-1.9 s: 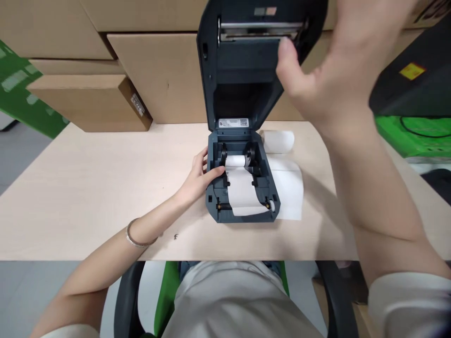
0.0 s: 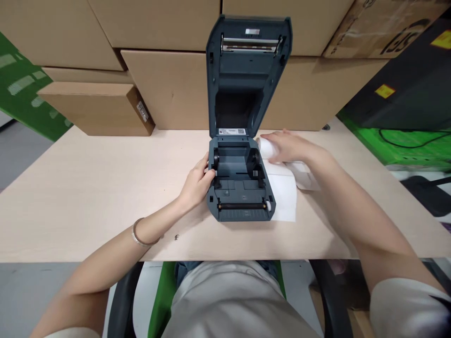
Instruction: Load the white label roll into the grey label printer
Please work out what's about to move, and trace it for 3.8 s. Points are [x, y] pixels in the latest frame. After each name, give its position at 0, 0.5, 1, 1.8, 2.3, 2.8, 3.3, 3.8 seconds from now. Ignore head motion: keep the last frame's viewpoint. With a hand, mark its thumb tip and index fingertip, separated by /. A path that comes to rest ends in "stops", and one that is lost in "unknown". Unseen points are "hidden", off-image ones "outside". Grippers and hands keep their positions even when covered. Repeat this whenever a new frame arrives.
grey label printer with hinged lid: [240, 146] [240, 146] [240, 146] [240, 146] [242, 141] [243, 173] stops
large white label roll: [271, 147] [267, 136] [232, 159] [236, 162] stops
left hand: [213, 170]/[220, 148] [213, 171]/[220, 150] [213, 171]/[218, 149] [213, 161]/[217, 149] [190, 149]/[211, 148] [222, 166]/[195, 143] [223, 170]/[205, 140] [204, 161]/[197, 146]
right hand: [271, 156]/[262, 138] [274, 156]/[259, 123] [235, 172]/[224, 155] [247, 172]/[244, 159] [312, 44]/[260, 61] [251, 173]/[248, 158] [254, 182]/[245, 163] [253, 207]/[248, 187]

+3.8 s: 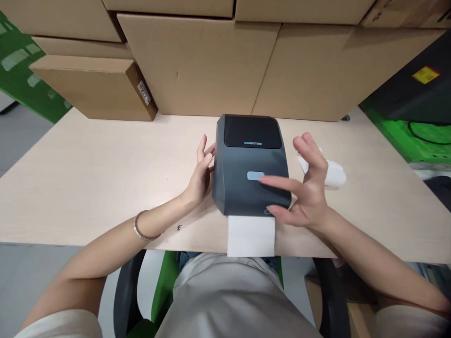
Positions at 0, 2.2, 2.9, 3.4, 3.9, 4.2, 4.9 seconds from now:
grey label printer with hinged lid: [251, 166] [250, 132] stops
large white label roll: [245, 152] [245, 152] [242, 151] [342, 78] [287, 142] stops
small white paper roll: [315, 151] [315, 151] [315, 151] [315, 151] [309, 151] [307, 151] [240, 152]
left hand: [210, 149]/[203, 133] [223, 161]/[209, 135] [221, 162]/[209, 143] stops
right hand: [262, 201]/[259, 180] [291, 13]/outside [238, 165]/[233, 145] [312, 112]/[321, 59] [282, 150]/[277, 124] [304, 154]/[302, 145] [244, 155]/[240, 157]

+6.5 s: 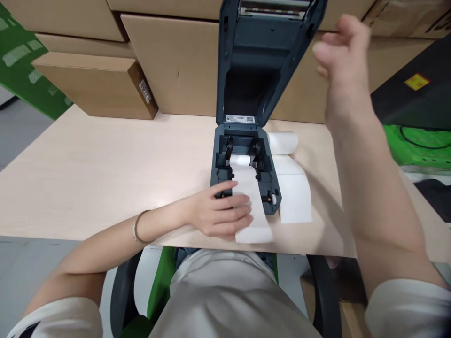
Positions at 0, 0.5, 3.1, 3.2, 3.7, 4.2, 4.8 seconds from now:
grey label printer with hinged lid: [247, 134] [250, 145] [244, 134] stops
small white paper roll: [240, 161] [240, 161] [240, 161] [240, 161] [237, 160] [319, 143] hidden
left hand: [241, 237]/[245, 223] [241, 235]/[240, 252] [228, 161]/[215, 142] [227, 161]/[217, 144] [216, 160]/[226, 148] stops
right hand: [317, 51]/[316, 30] [337, 90]/[282, 109] [268, 40]/outside [265, 47]/outside [232, 163]/[230, 155] [313, 146]/[315, 141] [279, 156]/[269, 132]

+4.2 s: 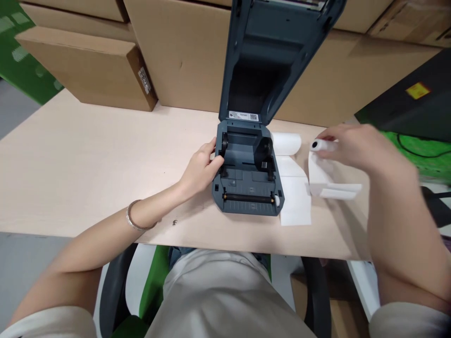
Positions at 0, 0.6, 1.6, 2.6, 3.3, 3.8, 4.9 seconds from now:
grey label printer with hinged lid: [249, 131] [249, 131] [249, 131] [249, 131] [253, 128] [255, 162] [254, 163]
large white label roll: [285, 144] [287, 142] [247, 144] [245, 150] stops
small white paper roll: [323, 146] hidden hidden [316, 157] stops
left hand: [218, 158]/[229, 141] [218, 158]/[229, 142] [219, 157]/[227, 138] [220, 158]/[224, 137] [220, 141]/[230, 134] unknown
right hand: [316, 149]/[318, 143] [281, 156]/[273, 132] [253, 161]/[243, 135] [226, 224]/[231, 178] outside/[299, 1] [271, 170]/[281, 140] [267, 188]/[273, 159]

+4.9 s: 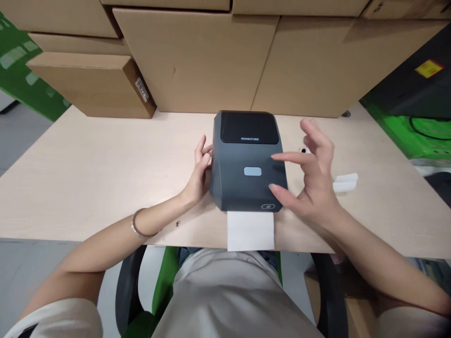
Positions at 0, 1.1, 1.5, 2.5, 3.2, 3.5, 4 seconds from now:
grey label printer with hinged lid: [249, 161] [245, 138] [243, 127] stops
large white label roll: [241, 149] [241, 149] [241, 149] hidden [287, 143] stops
small white paper roll: [307, 150] [307, 150] [307, 150] hidden [314, 151] [291, 152] [233, 156]
left hand: [206, 151]/[205, 134] [222, 156]/[208, 137] [220, 161]/[209, 136] stops

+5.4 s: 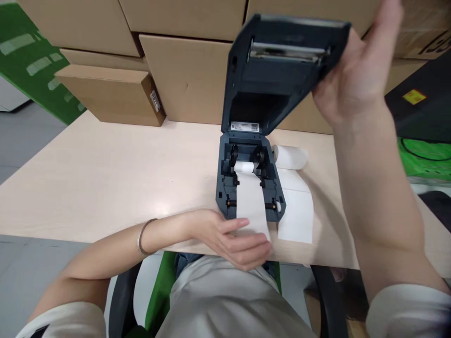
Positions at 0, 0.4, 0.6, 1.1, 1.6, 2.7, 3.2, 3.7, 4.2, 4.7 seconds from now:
grey label printer with hinged lid: hidden [254, 171] [258, 164] [260, 164] [253, 174] [253, 168] [254, 167] [251, 139] stops
small white paper roll: [245, 167] [245, 167] [245, 167] [245, 167] [245, 167] [245, 167] [245, 167] [245, 167] [245, 167] [247, 157]

